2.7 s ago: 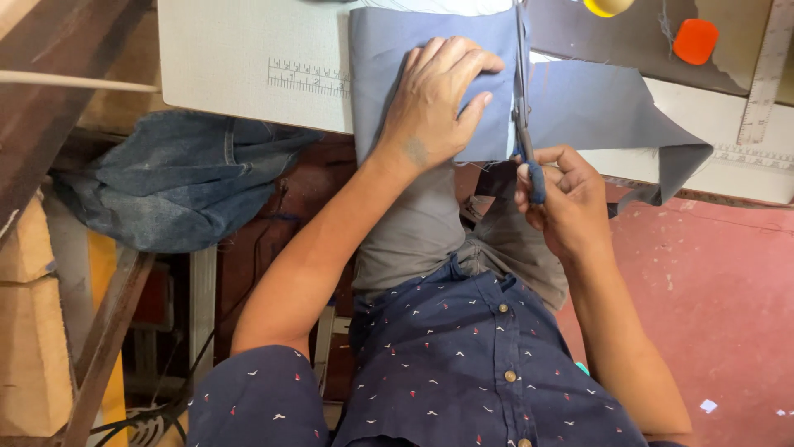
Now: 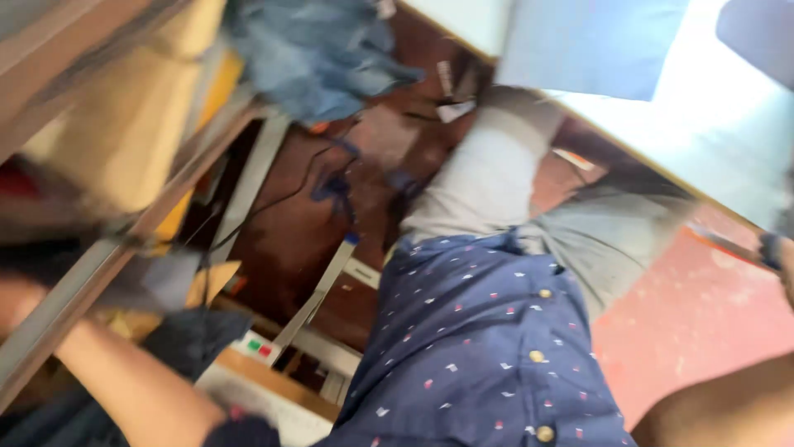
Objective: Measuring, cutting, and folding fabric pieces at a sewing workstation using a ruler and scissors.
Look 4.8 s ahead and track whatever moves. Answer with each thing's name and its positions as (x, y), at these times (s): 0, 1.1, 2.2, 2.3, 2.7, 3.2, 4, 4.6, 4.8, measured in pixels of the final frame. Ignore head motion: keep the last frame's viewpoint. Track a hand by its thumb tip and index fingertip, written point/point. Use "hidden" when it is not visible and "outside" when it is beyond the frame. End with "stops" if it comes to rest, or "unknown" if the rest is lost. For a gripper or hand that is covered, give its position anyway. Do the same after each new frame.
folded blue fabric piece: (589, 43) (589, 43) (662, 87) (659, 87) (655, 91) (651, 100) (640, 119) (641, 123) (645, 124)
large tailor's scissors: (772, 248) outside outside outside (732, 261) (755, 225) (766, 201) (785, 177) (790, 177)
left hand: (98, 314)/(113, 300) (738, 127)/(731, 137) (754, 123)/outside (768, 116)/outside (789, 118)/outside (789, 138)/outside (766, 165)/outside (750, 180)/outside (750, 185)/outside
right hand: (784, 238)/(788, 225) outside outside (791, 313)/(785, 314) (720, 310)/(721, 303) (717, 274)/(730, 274) (722, 248)/(734, 249) (736, 229)/(743, 232) (740, 228)/(745, 231)

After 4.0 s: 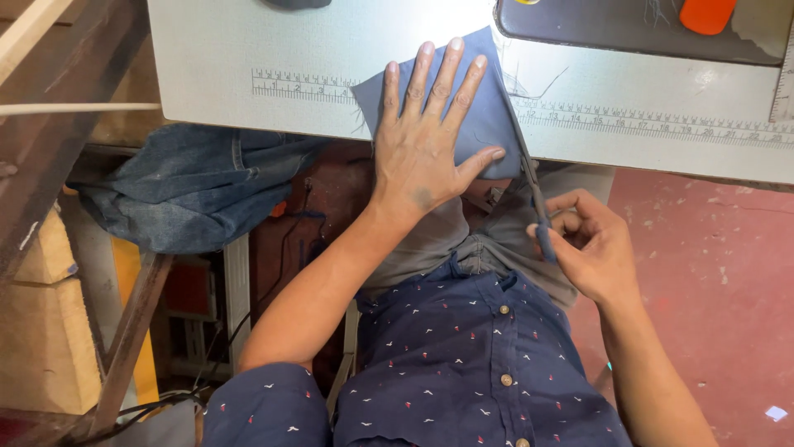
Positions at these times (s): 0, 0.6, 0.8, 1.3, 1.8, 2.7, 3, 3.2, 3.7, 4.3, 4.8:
folded blue fabric piece: (440, 112) (444, 114) (446, 113) (443, 103) (439, 69) (434, 60) (445, 51) (435, 40) (442, 36) (457, 45) (478, 47)
large tailor's scissors: (530, 171) (523, 150) (525, 149) (580, 138) (695, 95) (709, 69) stops
orange tailor's chalk: (707, 14) (707, 14) (707, 14) (707, 14) (707, 14) outside outside outside outside outside outside
steel ruler: (784, 84) (784, 84) (784, 84) (784, 84) (784, 84) (784, 84) (784, 84) (784, 84) (784, 84) (784, 84) outside
left hand: (505, 148)/(481, 60) (508, 163)/(487, 78) (510, 167)/(490, 82) (500, 139)/(480, 50) (479, 77)/(466, 74) (488, 109)/(468, 61) (429, 117)/(470, 79) (462, 100)/(457, 56) (447, 104)/(459, 64) (472, 105)/(465, 84) (463, 99)/(465, 53)
right hand: (532, 228)/(543, 219) (525, 212)/(534, 206) (526, 210)/(534, 206) (577, 198)/(588, 193) (690, 167)/(697, 158) (765, 23)/outside (744, 11)/outside (730, 17)/outside (738, 12)/outside outside (778, 60)/outside

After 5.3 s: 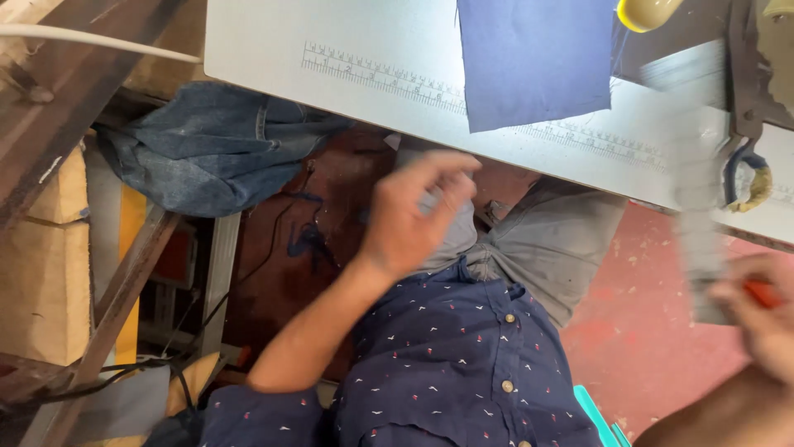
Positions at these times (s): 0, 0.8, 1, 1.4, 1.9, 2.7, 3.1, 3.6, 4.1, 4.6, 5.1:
orange tailor's chalk: (759, 293) (554, 208) (543, 208) (530, 208) (533, 171) (521, 111) (523, 126) (558, 151) (558, 151) (558, 150) (565, 104)
steel ruler: (701, 186) (378, 118) (377, 118) (369, 118) (367, 119) (371, 104) (433, 84) (401, 112) stops
left hand: (466, 184)/(476, 169) (403, 108)/(434, 84) (414, 111)/(433, 81) (407, 112)/(427, 84) (404, 114)/(425, 85) (400, 97)/(417, 64) (511, 85)/(495, 27) (442, 108)/(458, 78) (449, 109)/(463, 79) (455, 111)/(464, 78) (455, 111)/(463, 78)
right hand: (713, 287)/(725, 283) (542, 219)/(541, 187) (531, 217)/(531, 188) (526, 218)/(522, 187) (529, 181)/(536, 153) (519, 120)/(528, 94) (520, 128)/(520, 119) (563, 153)/(544, 120) (563, 152)/(545, 119) (562, 151)/(545, 118) (561, 111)/(570, 90)

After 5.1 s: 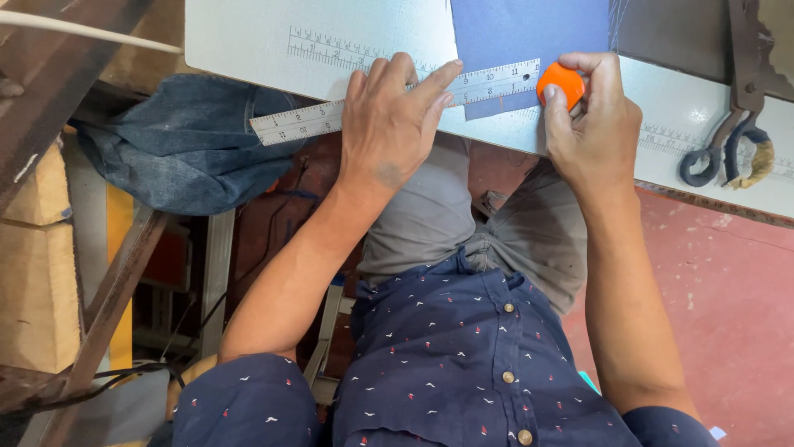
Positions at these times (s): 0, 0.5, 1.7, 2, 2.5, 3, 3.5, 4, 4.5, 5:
folded blue fabric piece: (531, 45) (531, 45) (531, 45) (531, 45) (531, 45) (541, 62) (538, 63) (529, 67) stops
orange tailor's chalk: (560, 86) (557, 89) (521, 206) (516, 207) (534, 186) (558, 192) (564, 186) (566, 184) (565, 182) (560, 131)
steel ruler: (397, 102) (469, 56) (426, 19) (429, 87) (382, 40) (392, 5) (369, 7) (376, 1) stops
left hand: (447, 98)/(454, 63) (533, 60)/outside (403, 36)/(420, 2) (425, 61)/(428, 33) (386, 7)/outside outside outside outside outside outside
right hand: (556, 94)/(565, 71) (553, 92)/(557, 72) (513, 204)/(506, 195) (503, 207)/(497, 198) (514, 178)/(520, 149) (539, 183)/(549, 138) (542, 181)/(549, 139) (543, 177)/(548, 141) (541, 176)/(546, 143) (559, 140)/(554, 90)

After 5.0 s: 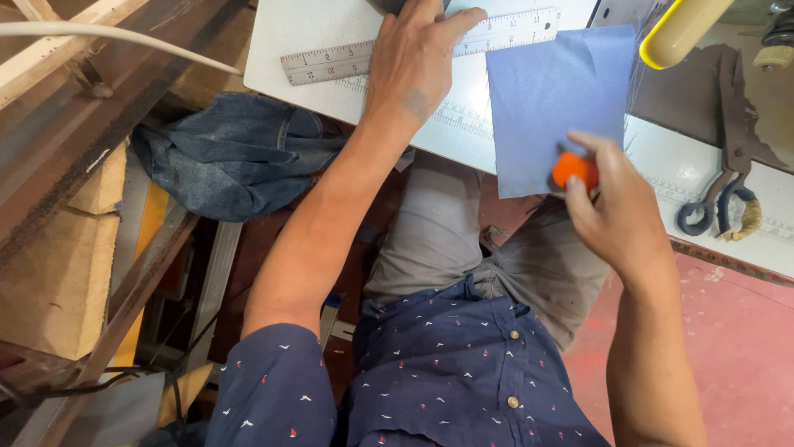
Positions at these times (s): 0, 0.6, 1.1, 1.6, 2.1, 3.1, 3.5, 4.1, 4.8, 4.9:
folded blue fabric piece: (558, 109) (558, 109) (558, 109) (558, 109) (558, 109) (589, 113) (595, 103) (582, 108) stops
orange tailor's chalk: (574, 171) (540, 42) (582, 34) (576, 32) (574, 32) (579, 131) (575, 126) (577, 120) (583, 96) (585, 85)
steel ruler: (419, 46) (414, 49) (415, 48) (412, 46) (486, 44) (542, 100) (544, 108) (539, 122) (536, 120) (534, 126)
left hand: (442, 33)/(479, 15) (430, 40)/(475, 18) (423, 41)/(470, 18) (440, 32)/(471, 20) (554, 19)/outside (530, 76)/outside (535, 92)/(551, 9) (536, 143)/(556, 58) (531, 139)/(554, 56) (532, 136)/(552, 54)
right hand: (573, 179)/(570, 136) (541, 47)/(550, 36) (589, 28)/(593, 24) (581, 32)/(582, 25) (578, 29)/(580, 24) (593, 127)/(584, 94) (590, 120)/(583, 85) (589, 114)/(581, 86) (588, 111)/(590, 72) (586, 104)/(594, 65)

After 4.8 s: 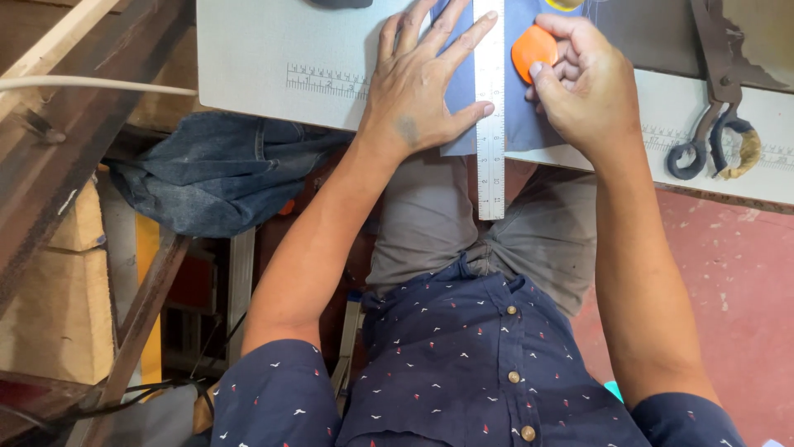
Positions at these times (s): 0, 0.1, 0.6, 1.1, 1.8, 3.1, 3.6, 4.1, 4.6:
orange tailor's chalk: (533, 53) (533, 41) (521, 29) (510, 9) (534, 65) (496, 50) (487, 38) (480, 17) hidden
steel ruler: (490, 87) (489, 94) (488, 90) (485, 88) (468, 72) (464, 83) (462, 83) (462, 90) (468, 100)
left hand: (491, 108)/(493, 17) (491, 105)/(490, 15) (489, 106)/(489, 16) (486, 104)/(485, 19) (471, 90)/(464, 0) (467, 103)/(459, 13) (465, 101)/(458, 11) (462, 100)/(456, 9) (479, 129)/(462, 37)
right hand: (541, 68)/(536, 26) (538, 60)/(538, 18) (519, 57)/(525, 8) (514, 25)/(531, 35) (539, 90)/(547, 39) (505, 76)/(505, 23) (495, 61)/(492, 9) (485, 50)/(477, 22) (498, 205)/(498, 212)

